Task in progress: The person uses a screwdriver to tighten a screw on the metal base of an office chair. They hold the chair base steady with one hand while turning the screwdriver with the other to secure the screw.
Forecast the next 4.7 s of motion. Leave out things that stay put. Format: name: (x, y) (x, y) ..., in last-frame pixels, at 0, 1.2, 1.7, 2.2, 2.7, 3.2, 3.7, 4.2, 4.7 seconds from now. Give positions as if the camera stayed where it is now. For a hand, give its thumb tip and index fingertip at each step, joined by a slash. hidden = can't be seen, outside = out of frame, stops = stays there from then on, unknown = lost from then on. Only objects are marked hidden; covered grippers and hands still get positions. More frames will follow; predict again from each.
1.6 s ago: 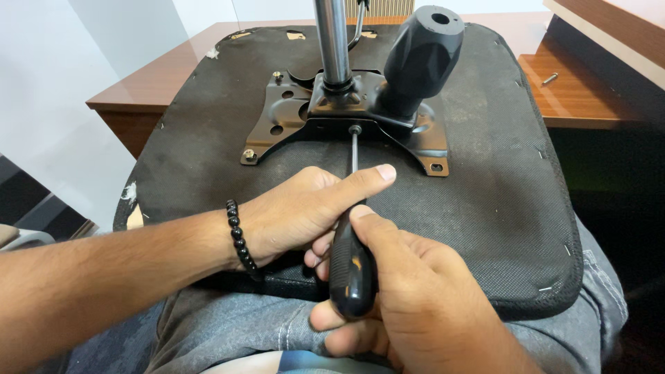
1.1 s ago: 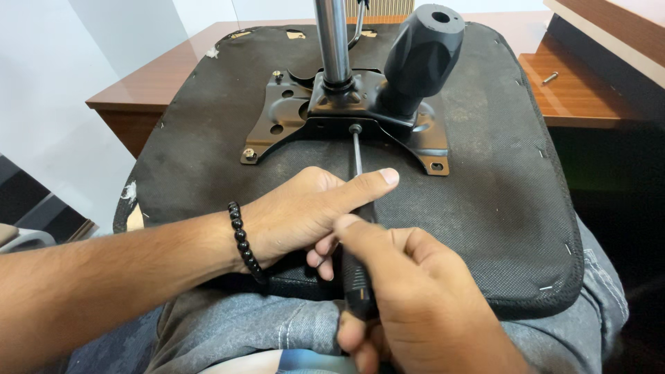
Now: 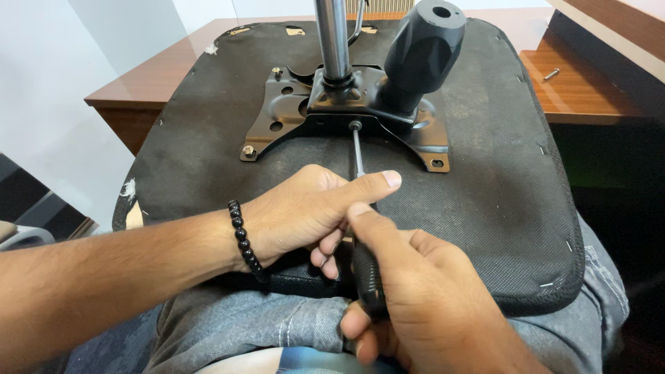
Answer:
left hand: (390, 175)/(349, 240) (391, 179)/(348, 246) (385, 176)/(362, 246) (384, 174)/(353, 243) (384, 168)/(346, 238) (378, 164)/(352, 236) (382, 163)/(351, 237) (390, 177)/(365, 244) (392, 181)/(364, 245)
right hand: (359, 205)/(353, 267) (369, 211)/(354, 273) (361, 210)/(351, 275) (349, 223)/(366, 273) (352, 215)/(367, 270) (369, 202)/(356, 267) (367, 202)/(357, 281) (386, 213)/(350, 287) (337, 243)/(376, 272)

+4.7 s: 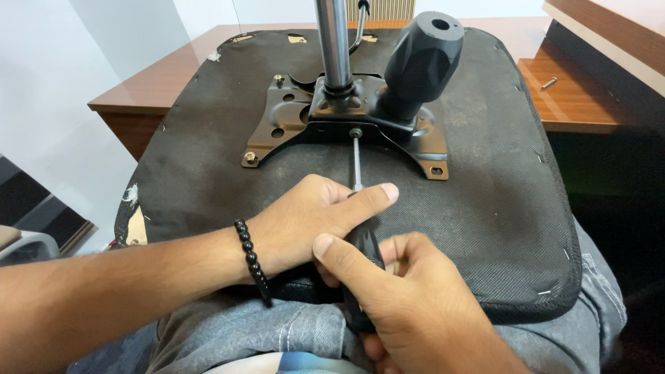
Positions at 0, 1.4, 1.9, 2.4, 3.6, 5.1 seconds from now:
black-handled screwdriver: (363, 234) (361, 223) (372, 232) (371, 222) (365, 221) (360, 225)
left hand: (391, 186)/(363, 250) (357, 138)/(338, 225) (378, 156)/(361, 236) (373, 155)/(352, 239) (372, 151)/(345, 230) (378, 157)/(365, 234)
right hand: (336, 247)/(374, 277) (369, 198)/(343, 257) (360, 194)/(346, 246) (375, 184)/(343, 252) (375, 192)/(341, 248) (339, 174)/(336, 262)

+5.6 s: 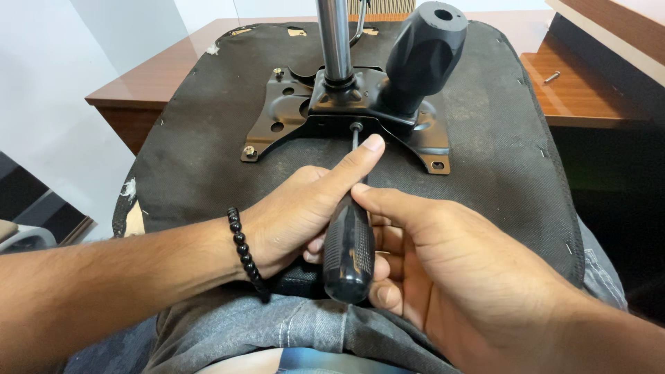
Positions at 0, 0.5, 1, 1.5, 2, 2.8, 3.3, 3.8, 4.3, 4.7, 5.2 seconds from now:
left hand: (371, 143)/(360, 232) (364, 134)/(363, 223) (364, 132)/(346, 218) (362, 132)/(356, 221) (364, 133)/(351, 214) (364, 135)/(369, 207) (365, 135)/(365, 207) (360, 133)/(357, 215) (361, 137)/(365, 221) (365, 141)/(359, 220) (364, 137)/(362, 212)
right hand: (363, 188)/(336, 244) (349, 176)/(334, 221) (369, 180)/(337, 217) (355, 177)/(331, 217) (348, 188)/(330, 237) (368, 178)/(341, 221) (360, 178)/(341, 217) (363, 183)/(338, 221) (364, 192)/(345, 237) (360, 189)/(336, 228) (356, 181)/(333, 221)

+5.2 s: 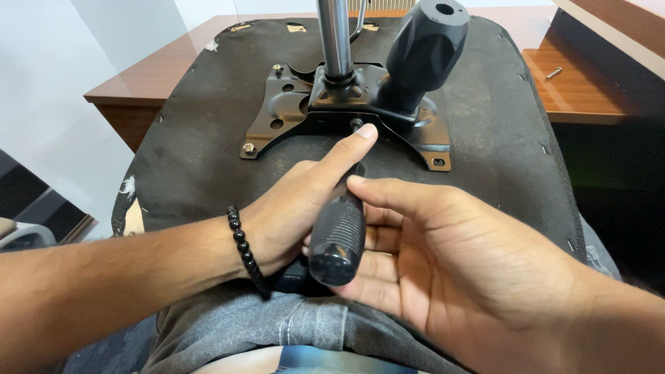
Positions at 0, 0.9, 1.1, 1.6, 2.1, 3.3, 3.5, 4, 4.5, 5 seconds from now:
black-handled screwdriver: (343, 209) (353, 216) (351, 210) (338, 210) (341, 208) (351, 214) (345, 201) (360, 209) (363, 206) (359, 195)
left hand: (364, 134)/(362, 210) (372, 142)/(355, 210) (364, 137)/(348, 211) (366, 139)/(382, 198) (360, 132)/(372, 202) (353, 128)/(366, 205) (325, 128)/(368, 199) (365, 141)/(377, 205) (325, 167)/(356, 249) (394, 287)/(405, 226)
right hand: (355, 179)/(332, 219) (364, 188)/(347, 230) (362, 178)/(335, 216) (357, 182)/(338, 215) (356, 183)/(335, 227) (344, 175)/(329, 216) (363, 172)/(336, 203) (367, 159)/(338, 217) (364, 168)/(335, 211) (377, 159)/(353, 210)

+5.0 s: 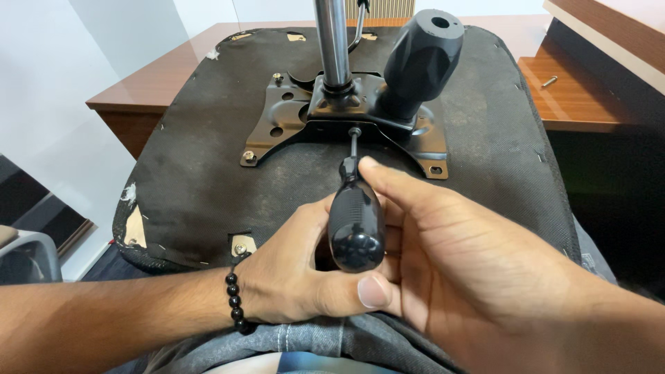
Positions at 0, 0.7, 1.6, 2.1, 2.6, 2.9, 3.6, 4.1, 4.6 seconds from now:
left hand: (385, 294)/(399, 233) (376, 293)/(407, 239) (353, 271)/(399, 235) (373, 285)/(395, 229) (362, 281)/(396, 229) (369, 309)/(401, 215) (371, 298)/(403, 226) (381, 311)/(409, 238) (371, 282)/(403, 228)
right hand: (372, 168)/(347, 217) (354, 175)/(344, 231) (358, 184)/(348, 232) (354, 161)/(329, 240) (348, 179)/(338, 233) (358, 174)/(345, 225) (359, 188)/(347, 240) (355, 177)/(348, 233) (356, 183)/(357, 237)

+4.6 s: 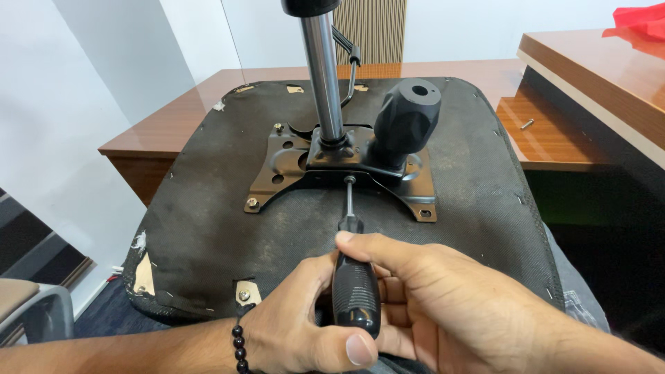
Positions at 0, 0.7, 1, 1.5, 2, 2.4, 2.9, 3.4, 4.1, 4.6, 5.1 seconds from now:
black-handled screwdriver: (353, 264) (359, 265) (359, 260) (350, 264) (352, 264) (347, 264) (348, 268) (351, 268) (351, 273) (348, 272) (346, 276)
left hand: (357, 345)/(393, 280) (369, 352)/(396, 284) (371, 353)/(398, 288) (385, 372)/(394, 278) (372, 371)/(388, 291) (367, 356)/(394, 312) outside/(393, 308) (384, 369)/(391, 302) (389, 372)/(388, 331) (383, 366)/(381, 327) (350, 329)/(380, 300)
right hand: (348, 241)/(350, 291) (342, 225)/(351, 309) (368, 245)/(358, 298) (365, 244)/(346, 283) (367, 247)/(341, 301) (364, 252)/(356, 313) (359, 248)/(336, 303) (377, 255)/(355, 317) (346, 256)/(350, 340) (338, 262)/(344, 334) (350, 258)/(338, 323)

